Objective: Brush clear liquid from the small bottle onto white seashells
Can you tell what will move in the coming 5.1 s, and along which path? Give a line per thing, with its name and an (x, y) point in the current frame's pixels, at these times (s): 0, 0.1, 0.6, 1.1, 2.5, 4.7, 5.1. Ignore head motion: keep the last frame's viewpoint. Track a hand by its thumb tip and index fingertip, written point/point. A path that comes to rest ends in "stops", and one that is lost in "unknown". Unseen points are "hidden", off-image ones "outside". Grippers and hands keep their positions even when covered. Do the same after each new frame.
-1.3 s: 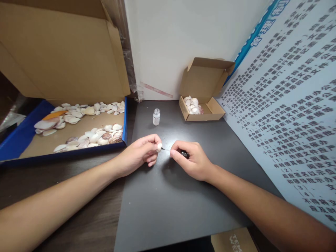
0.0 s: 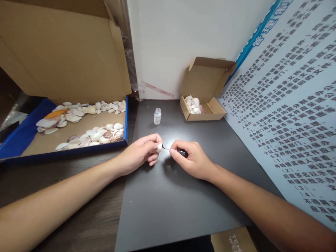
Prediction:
left hand: (161, 147)/(158, 148) (161, 148)/(159, 149) (161, 148)/(159, 149) (162, 148)/(159, 149) (162, 147)/(159, 148) (71, 125)/(73, 120) (77, 122)/(73, 121)

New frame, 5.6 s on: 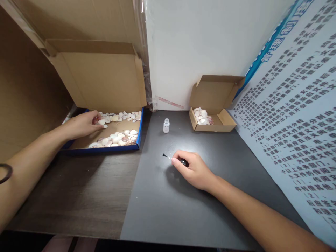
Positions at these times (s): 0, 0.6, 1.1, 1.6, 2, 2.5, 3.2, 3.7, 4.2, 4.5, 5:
black-capped applicator brush: (177, 160) (180, 150) (174, 135) (175, 105) (174, 111) (175, 114) stops
small white seashell: (102, 122) (159, 143) (159, 148) (154, 144) hidden hidden hidden hidden hidden hidden hidden
left hand: (106, 126)/(100, 123) (163, 152)/(160, 143) (163, 150)/(159, 147) (162, 143)/(158, 145) (169, 128)/(165, 123) (170, 128)/(164, 129) stops
right hand: (173, 160)/(177, 169) (177, 150)/(177, 157) (173, 134)/(173, 141) (175, 105)/(176, 108) (174, 110)/(174, 112) (175, 114)/(176, 117) (173, 111)/(175, 117) (171, 116)/(173, 120) (174, 115)/(175, 120) stops

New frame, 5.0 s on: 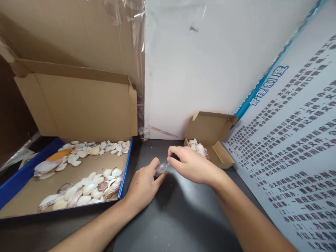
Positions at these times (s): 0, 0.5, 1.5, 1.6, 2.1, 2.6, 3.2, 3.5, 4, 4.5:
black-capped applicator brush: (172, 158) (170, 161) (177, 155) (175, 155) (174, 157) (181, 152) (178, 194) (177, 201) (176, 206) (176, 207)
small white seashell: hidden hidden hidden hidden hidden hidden (149, 204) (152, 206) (153, 208) (154, 212)
left hand: (164, 172)/(157, 175) (164, 171)/(157, 175) (164, 170)/(160, 172) (164, 171)/(160, 171) (163, 171)/(159, 171) (161, 175)/(156, 167) (158, 209)/(153, 202) (158, 205)/(155, 205) (158, 212)/(156, 206) (158, 215)/(153, 212)
right hand: (171, 158)/(173, 164) (170, 160)/(172, 167) (175, 153)/(177, 160) (175, 154)/(176, 159) (172, 157)/(174, 162) (179, 148)/(181, 156) (176, 193)/(179, 203) (176, 199)/(177, 206) (175, 207)/(175, 211) (175, 207)/(176, 212)

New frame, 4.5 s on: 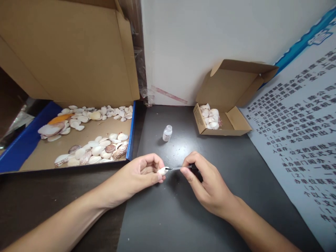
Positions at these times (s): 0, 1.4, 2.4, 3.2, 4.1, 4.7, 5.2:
black-capped applicator brush: (185, 168) (182, 171) (182, 176) (182, 177) (183, 176) (197, 156) (204, 150)
small white seashell: (162, 172) (163, 176) (165, 176) (165, 177) (167, 179) (166, 165) (167, 155)
left hand: (167, 174)/(161, 171) (167, 180)/(162, 180) (169, 180)/(164, 180) (169, 181)/(163, 182) (172, 181)/(166, 183) (171, 166)/(165, 169) (168, 154)/(168, 156)
right hand: (184, 168)/(185, 173) (185, 173)/(179, 175) (183, 181)/(178, 181) (184, 181)/(178, 181) (184, 180)/(178, 180) (194, 158)/(191, 157) (198, 152)/(198, 151)

